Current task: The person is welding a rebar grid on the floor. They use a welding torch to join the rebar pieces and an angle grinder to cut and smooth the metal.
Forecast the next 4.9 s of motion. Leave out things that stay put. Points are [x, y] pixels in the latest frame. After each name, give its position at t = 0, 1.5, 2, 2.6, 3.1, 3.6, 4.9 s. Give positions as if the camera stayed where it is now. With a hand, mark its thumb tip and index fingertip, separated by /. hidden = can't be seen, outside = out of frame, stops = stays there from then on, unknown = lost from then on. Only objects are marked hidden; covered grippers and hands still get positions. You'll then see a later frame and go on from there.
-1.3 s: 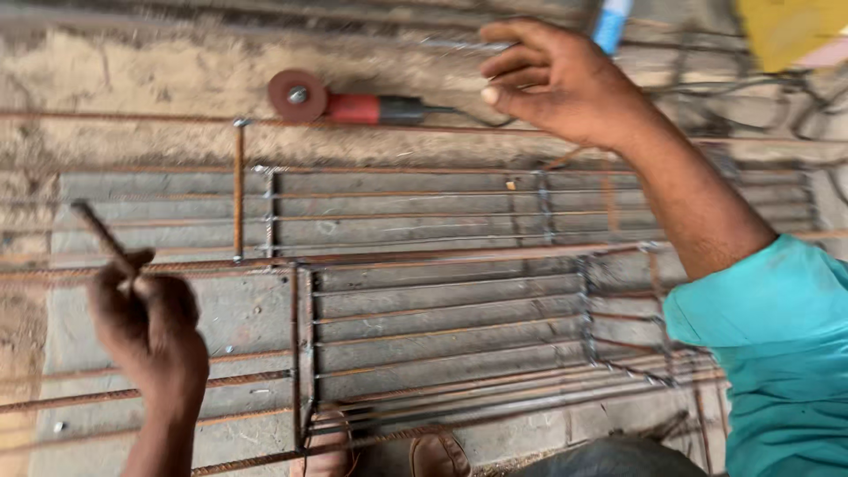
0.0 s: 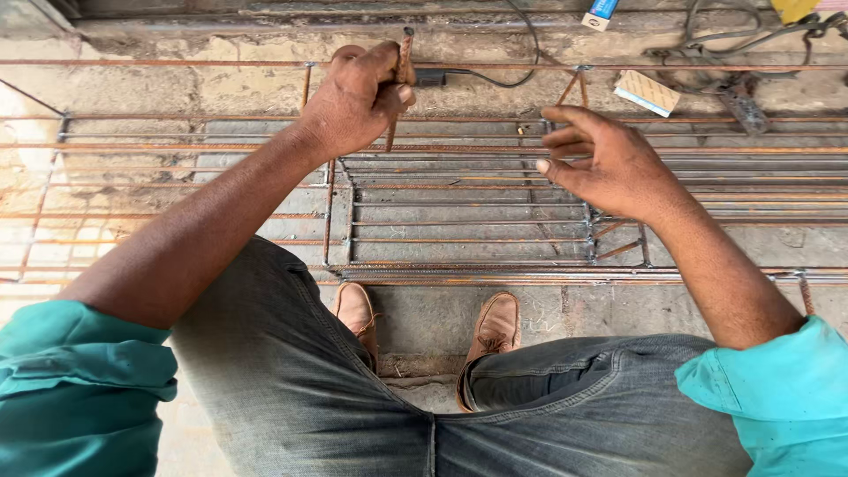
short rusty rebar piece: [399, 93] [600, 197] [604, 207] stops
welding electrode holder with cable: hidden [657, 369] [657, 369] [657, 369] [657, 369] [631, 360] [661, 328]
left hand: [407, 88]/[400, 82] [601, 200]/[608, 195] [602, 210]/[614, 207] [599, 210]/[610, 208] stops
right hand: [542, 170]/[550, 114] outside [820, 264]/outside [805, 275]/[837, 254] [637, 442]/[668, 418] [614, 422]/[624, 410] [657, 437]/[656, 412]

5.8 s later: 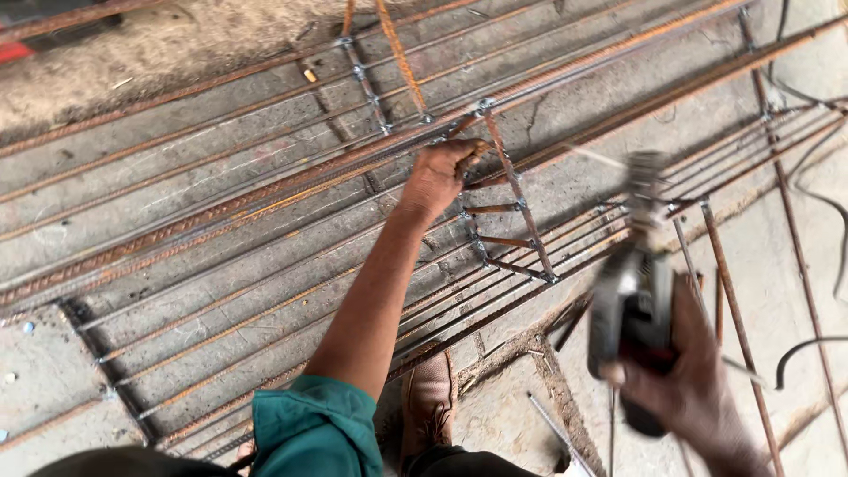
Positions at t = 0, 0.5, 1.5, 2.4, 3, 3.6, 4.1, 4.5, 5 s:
welding electrode holder with cable: [643, 298] [654, 220] [631, 354] [502, 240] [480, 229] [481, 225] [484, 221] stops
left hand: [471, 158]/[484, 147] [471, 162]/[484, 148] [462, 156]/[473, 146] [455, 159]/[469, 151] [453, 162]/[472, 149] [463, 156]/[474, 148] stops
right hand: [613, 363]/[641, 280] [673, 254]/[648, 212] [570, 382]/[511, 319] [511, 271]/[462, 222] [468, 271]/[451, 224] [460, 271]/[449, 216] [464, 267]/[456, 217] stops

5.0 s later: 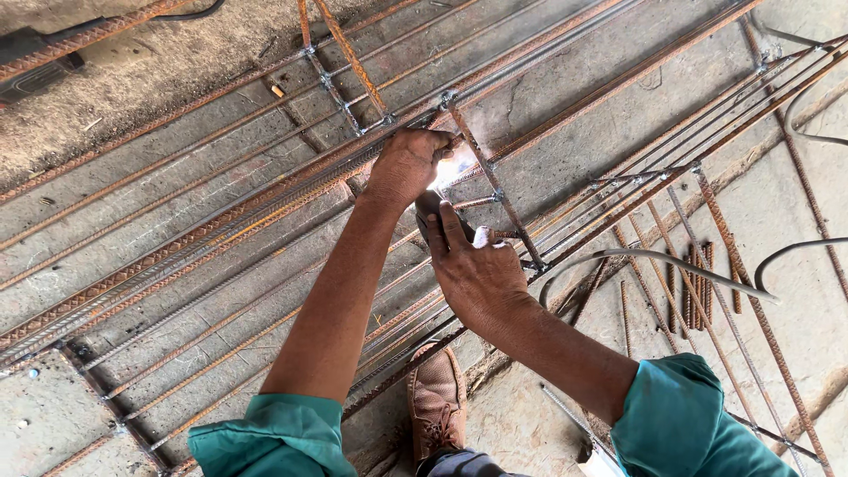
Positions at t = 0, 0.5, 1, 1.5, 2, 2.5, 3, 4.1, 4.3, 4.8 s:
welding electrode holder with cable: [439, 223] [441, 222] [456, 244] [490, 224] [688, 247] [666, 231] [665, 245] [491, 236] [491, 236] [490, 246]
left hand: [442, 153]/[451, 143] [447, 151]/[449, 144] [436, 156]/[451, 147] [400, 187]/[407, 167] [445, 217]/[452, 132] [491, 190]/[463, 129] [489, 172]/[460, 132] [300, 158]/[309, 148] [249, 140]/[245, 125] [267, 128]/[260, 129]
right hand: [458, 270]/[441, 217] [460, 269]/[444, 215] [497, 274]/[459, 249] [546, 282]/[523, 238] [796, 319]/[678, 273] [739, 327]/[661, 268] [720, 328]/[662, 269] [524, 314]/[509, 244] [522, 315]/[507, 244] [518, 330]/[508, 255]

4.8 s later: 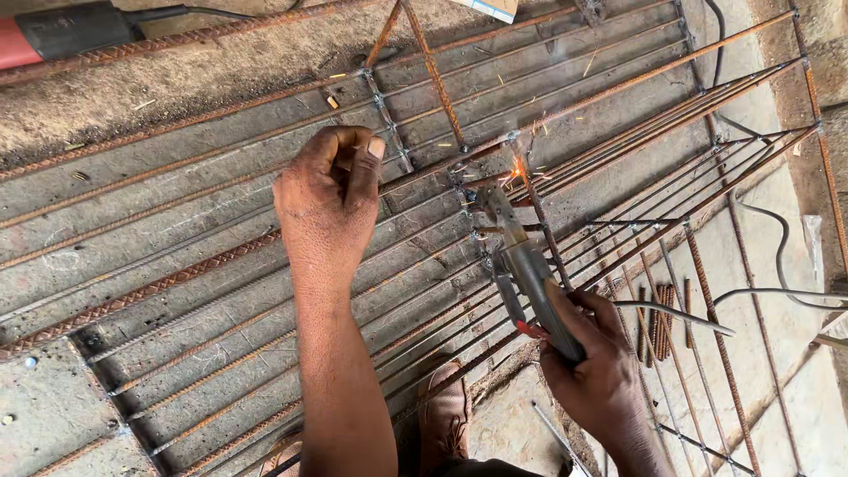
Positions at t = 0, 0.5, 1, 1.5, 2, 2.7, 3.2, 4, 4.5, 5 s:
left hand: [373, 144]/[364, 144] [378, 145]/[369, 142] [374, 142]/[368, 144] [368, 141]/[361, 145] [356, 139]/[352, 146] [351, 136]/[348, 142] [355, 139]/[352, 144] [355, 141]/[348, 144] [551, 188]/[546, 166] outside

